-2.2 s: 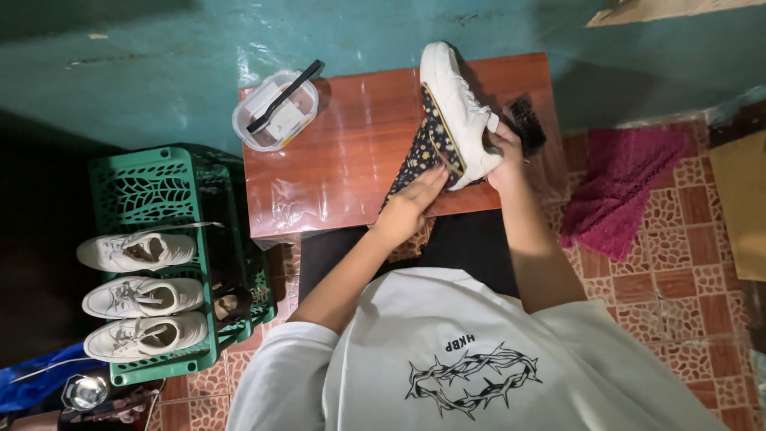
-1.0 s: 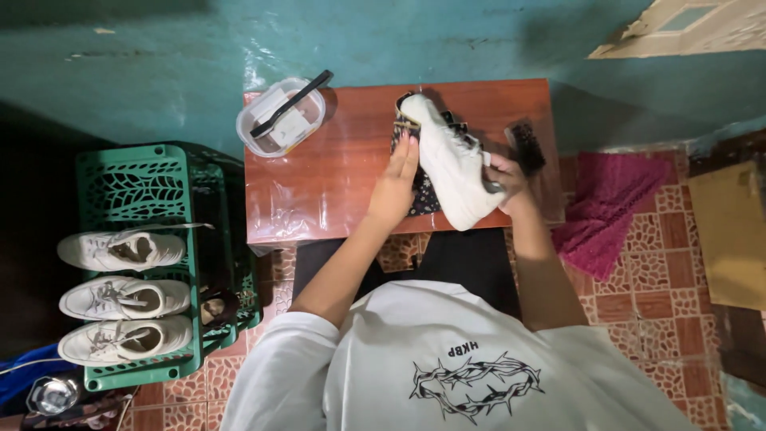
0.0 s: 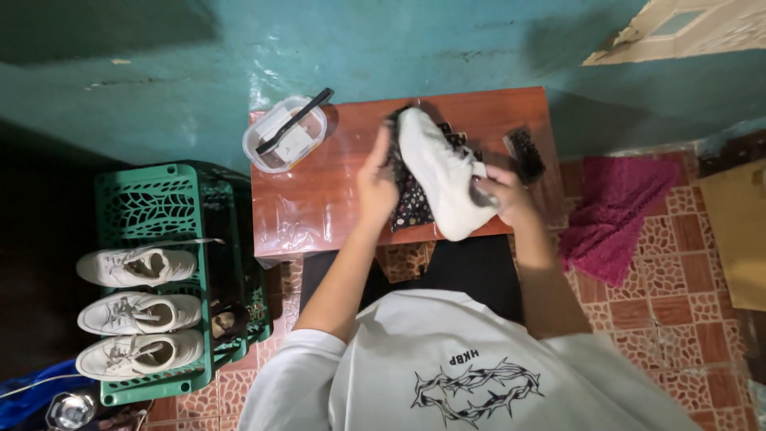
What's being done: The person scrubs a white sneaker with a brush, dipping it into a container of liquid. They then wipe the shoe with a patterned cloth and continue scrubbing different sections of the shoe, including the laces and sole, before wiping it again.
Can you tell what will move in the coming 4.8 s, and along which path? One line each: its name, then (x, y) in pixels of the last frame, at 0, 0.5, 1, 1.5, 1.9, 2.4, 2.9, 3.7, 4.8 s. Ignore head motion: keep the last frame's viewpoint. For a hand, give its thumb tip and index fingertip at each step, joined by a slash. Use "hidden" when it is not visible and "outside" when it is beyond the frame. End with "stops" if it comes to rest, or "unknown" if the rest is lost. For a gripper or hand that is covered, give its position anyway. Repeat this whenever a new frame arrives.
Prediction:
white sneaker: (444, 174) (456, 188) (459, 202) (468, 208) (462, 207) (460, 208) (467, 212) (465, 208) (379, 185)
black floral cloth: (410, 180) (388, 163) (423, 151) (435, 154) (431, 155) (421, 163) (431, 166) stops
left hand: (393, 164)/(389, 125) (358, 173)/(351, 143) (383, 190)/(407, 173) (415, 195)/(440, 180) (396, 179)/(419, 160) (368, 187)/(397, 176) (411, 205)/(436, 202) (417, 211)/(434, 201) (402, 193)/(399, 158)
right hand: (470, 179)/(471, 167) (501, 185)/(492, 168) (500, 190)/(485, 180) (498, 191)/(482, 184) (500, 196)/(484, 192) (500, 195)/(486, 193) (499, 195)/(486, 192) (501, 195)/(489, 187) (461, 156)/(482, 144)

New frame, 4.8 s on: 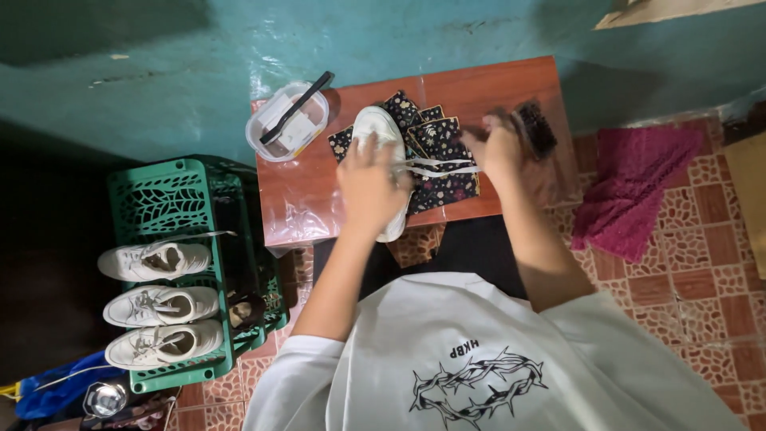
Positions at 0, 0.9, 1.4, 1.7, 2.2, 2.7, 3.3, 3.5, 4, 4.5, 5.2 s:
white sneaker: (378, 171) (389, 165) (382, 164) (378, 165) (364, 170) (357, 171) (362, 184) (360, 191) (368, 177) (368, 171) (369, 168)
black floral cloth: (429, 148) (431, 150) (406, 130) (406, 139) (392, 132) (392, 130) (404, 150) (373, 124) (398, 140) (414, 156) (405, 151)
left hand: (401, 177)/(396, 143) (359, 213)/(357, 179) (410, 218)/(392, 200) (395, 210)/(393, 203) (366, 214)/(365, 205) (355, 213)/(347, 205) (356, 229)/(348, 222) (357, 230)/(351, 224) (366, 211)/(362, 204) (357, 212)/(351, 208) (361, 210)/(355, 204)
right hand: (461, 137)/(482, 124) (449, 172)/(459, 166) (411, 182)/(402, 157) (423, 178)/(415, 166) (404, 184)/(386, 165) (388, 181)/(373, 165) (417, 134)/(419, 123) (384, 155)/(375, 134) (410, 184)/(401, 165) (443, 152)/(438, 153) (402, 214)/(388, 203)

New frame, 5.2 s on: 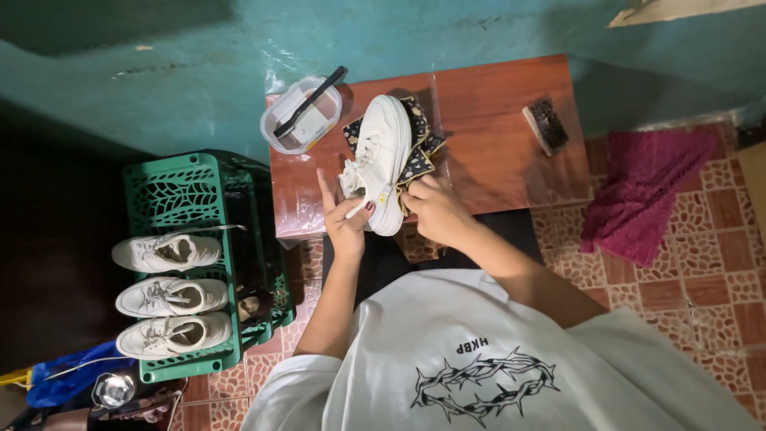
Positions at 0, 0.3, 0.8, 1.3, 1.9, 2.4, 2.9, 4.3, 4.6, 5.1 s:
white sneaker: (382, 163) (383, 164) (390, 170) (390, 165) (387, 163) (379, 164) (373, 166) (390, 172) (386, 176) (392, 175)
black floral cloth: (418, 146) (427, 152) (422, 147) (429, 149) (422, 141) (401, 134) (398, 132) (421, 136) (407, 136) (401, 138)
left hand: (373, 204)/(367, 198) (373, 204)/(367, 198) (397, 209)/(395, 202) (403, 203)/(403, 203) (396, 205)/(399, 205) (394, 211)/(395, 211) (395, 213)/(397, 212) (422, 217)/(424, 210) (429, 221)/(428, 212) (439, 220)/(436, 208)
right hand: (413, 209)/(399, 198) (441, 162)/(442, 147) (431, 159)/(422, 145) (452, 157)/(453, 139) (445, 135)/(446, 124) (409, 181)/(390, 180) (388, 177)/(373, 141) (444, 141)/(438, 137) (415, 155)/(411, 151) (410, 155)/(397, 155)

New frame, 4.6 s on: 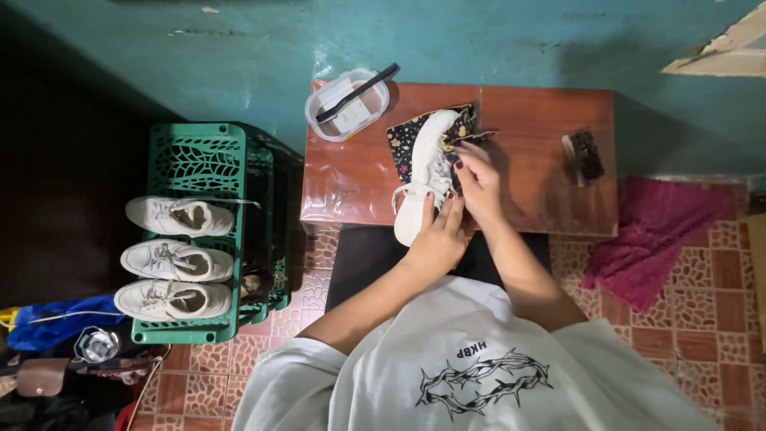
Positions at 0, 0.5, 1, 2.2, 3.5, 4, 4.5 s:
left hand: (462, 226)/(462, 217) (469, 228)/(469, 215) (471, 228)/(473, 218) (469, 231)/(478, 220) stops

